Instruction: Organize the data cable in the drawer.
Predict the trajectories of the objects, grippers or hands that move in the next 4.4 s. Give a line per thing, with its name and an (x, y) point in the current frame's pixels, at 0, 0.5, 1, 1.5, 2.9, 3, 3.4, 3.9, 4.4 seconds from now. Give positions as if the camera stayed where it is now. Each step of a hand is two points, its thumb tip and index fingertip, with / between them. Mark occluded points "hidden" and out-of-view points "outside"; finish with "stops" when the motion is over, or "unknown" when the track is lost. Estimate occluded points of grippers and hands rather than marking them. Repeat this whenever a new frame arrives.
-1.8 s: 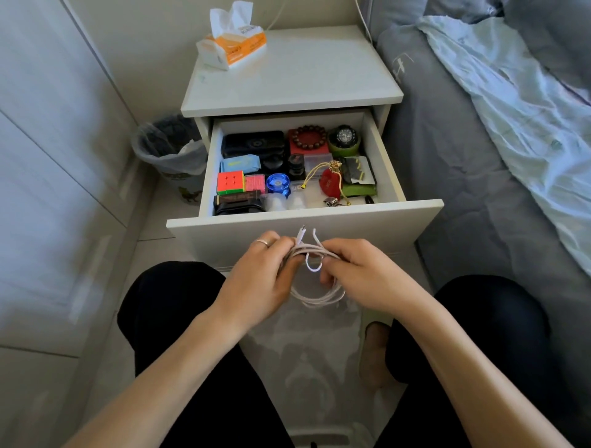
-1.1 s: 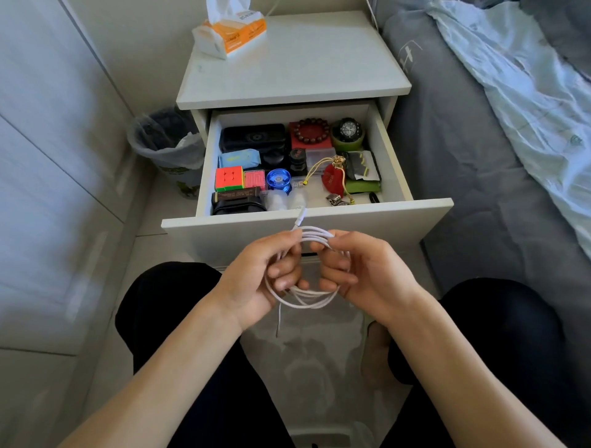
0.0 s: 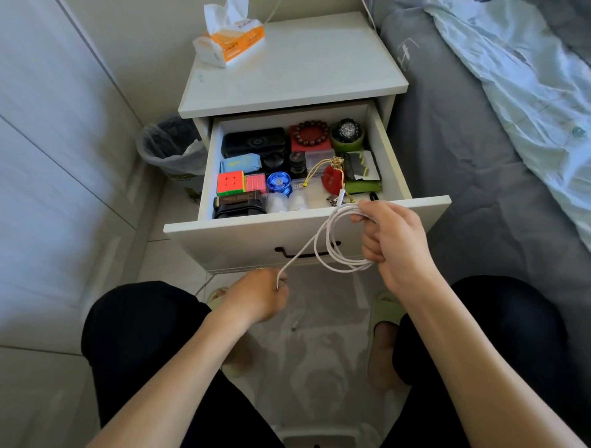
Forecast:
white data cable: (343, 240) (323, 269) (284, 221) (270, 241) (298, 282) (299, 276) (302, 282) (309, 281) (310, 259)
left hand: (286, 282)/(289, 284) (336, 254)/(330, 243) (261, 184)/(268, 216) (243, 202)/(251, 229) (290, 231)/(293, 260) (281, 225)/(288, 253) (299, 236)/(301, 264) (310, 247)/(284, 267) (311, 229)/(321, 244)
right hand: (361, 204)/(356, 220) (323, 226)/(331, 247) (325, 217)/(310, 233) (302, 264)/(310, 253) (327, 259)/(309, 239) (324, 271)/(310, 241) (329, 240)/(313, 234) (325, 259)/(306, 242) (326, 237)/(307, 224)

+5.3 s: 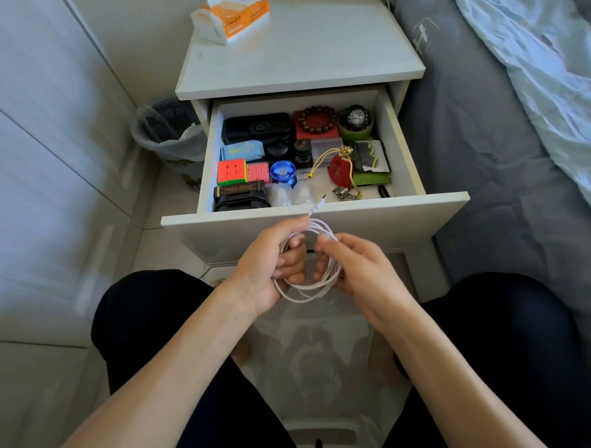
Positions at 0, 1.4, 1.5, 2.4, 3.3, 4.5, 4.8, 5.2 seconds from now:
white data cable: (308, 260) (331, 265) (324, 260) (328, 263) (280, 220) (306, 281) (327, 277) (323, 253)
left hand: (310, 220)/(294, 247) (325, 236)/(341, 256) (318, 226)/(315, 256) (304, 215)/(318, 255) (249, 191)/(253, 218) (289, 237)/(296, 272) (314, 252)/(300, 236) (307, 214)/(311, 242)
right hand: (320, 239)/(315, 254) (343, 223)/(355, 251) (339, 224)/(350, 252) (339, 234)/(336, 260) (295, 282)/(286, 286) (318, 267)/(304, 252) (338, 256)/(319, 244) (344, 228)/(331, 224)

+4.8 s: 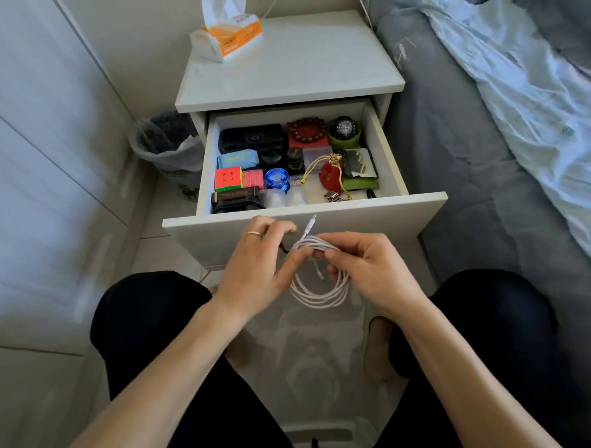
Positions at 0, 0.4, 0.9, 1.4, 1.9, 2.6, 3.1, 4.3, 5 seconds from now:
white data cable: (319, 271) (314, 247) (270, 229) (301, 269) (309, 282) (310, 285) (305, 281) (314, 265) (317, 247)
left hand: (306, 247)/(293, 234) (299, 211)/(303, 237) (236, 203)/(255, 221) (286, 227)/(292, 255) (295, 238)/(300, 269) (309, 247)/(309, 262) (296, 236)/(310, 257) (302, 232)/(298, 235) (320, 219)/(320, 224)
right hand: (328, 251)/(310, 239) (333, 224)/(321, 221) (296, 276)/(296, 282) (331, 251)/(335, 230) (329, 253)/(312, 256) (325, 268)/(312, 279) (311, 281)/(323, 248) (324, 227)/(310, 242) (327, 218)/(341, 217)

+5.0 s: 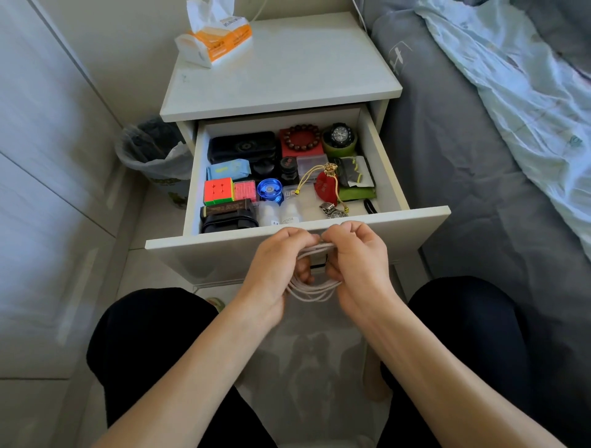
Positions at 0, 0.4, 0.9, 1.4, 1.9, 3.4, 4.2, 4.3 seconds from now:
white data cable: (313, 270) (311, 256) (316, 253) (317, 235) (317, 229) (309, 171) (286, 161) (288, 158)
black velcro cable tie: hidden hidden hidden hidden hidden (316, 220) (303, 175) (299, 177)
left hand: (316, 239)/(316, 245) (300, 231)/(289, 231) (305, 283)/(312, 209) (292, 235)/(295, 224) (269, 251)/(285, 231) (309, 177)/(293, 179) (298, 170)/(287, 183) (301, 171)/(288, 181)
right hand: (324, 237)/(338, 237) (311, 224)/(333, 223) (319, 216)/(335, 217) (323, 209)/(319, 211) (310, 236)/(318, 223) (333, 186)/(344, 184) (307, 176)/(312, 174) (305, 174)/(309, 173)

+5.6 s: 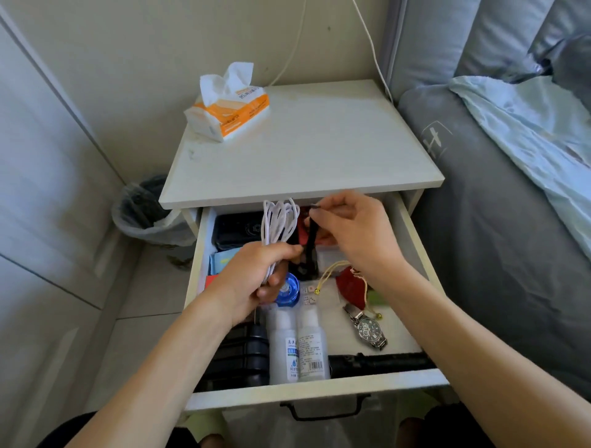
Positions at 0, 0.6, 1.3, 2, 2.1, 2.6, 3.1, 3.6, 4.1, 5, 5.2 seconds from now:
white data cable: (276, 236) (279, 156) (313, 163) (311, 164) (308, 162) (317, 165) stops
black velcro cable tie: (311, 236) (312, 181) (314, 173) (316, 170) (316, 170) (316, 170) (316, 170) (315, 166) (313, 160) stops
left hand: (300, 251)/(289, 272) (288, 174)/(262, 180) (302, 161)/(298, 159) (305, 165)/(305, 155) (302, 169)/(310, 150) (309, 172)/(315, 161) (308, 171)/(317, 160) (306, 169)/(317, 159) (304, 169)/(308, 164) (308, 166)/(314, 156) (308, 165)/(314, 156)
right hand: (313, 212)/(318, 212) (308, 159)/(312, 158) (315, 183)/(311, 155) (321, 164)/(316, 156) (321, 164)/(316, 158) (309, 171)/(315, 158) (309, 180)/(306, 148) (316, 183)/(317, 177) (310, 151)/(311, 154) (313, 151)/(311, 151) (314, 147)/(311, 146)

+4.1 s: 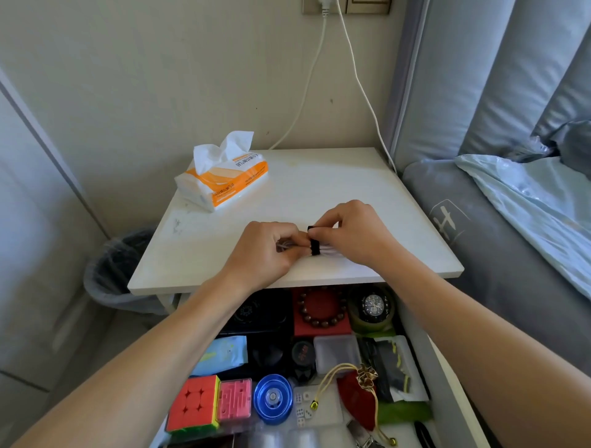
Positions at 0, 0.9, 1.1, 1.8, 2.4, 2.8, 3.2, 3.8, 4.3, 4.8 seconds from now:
white data cable: (309, 247) (311, 247) (315, 246) (310, 249) (304, 245) (306, 247) (304, 246) (305, 243) (333, 340) outside
black velcro cable tie: (314, 243) (315, 243) (315, 242) (315, 249) (314, 248) (315, 250) (312, 246) (316, 242) (338, 344) outside
left hand: (303, 250)/(308, 245) (308, 247)/(315, 235) (308, 247)/(315, 234) (308, 246)/(316, 239) (309, 244)/(313, 239) (311, 247)/(322, 235) (307, 249)/(320, 240) (307, 250)/(318, 242) (311, 352)/(329, 320) outside
right hand: (311, 230)/(312, 234) (315, 230)/(312, 229) (315, 225)/(313, 225) (323, 240)/(318, 243) (322, 244)/(323, 253) (321, 255)/(319, 254) (315, 244)/(318, 241) (320, 238)/(320, 234) (331, 356)/(322, 316) outside

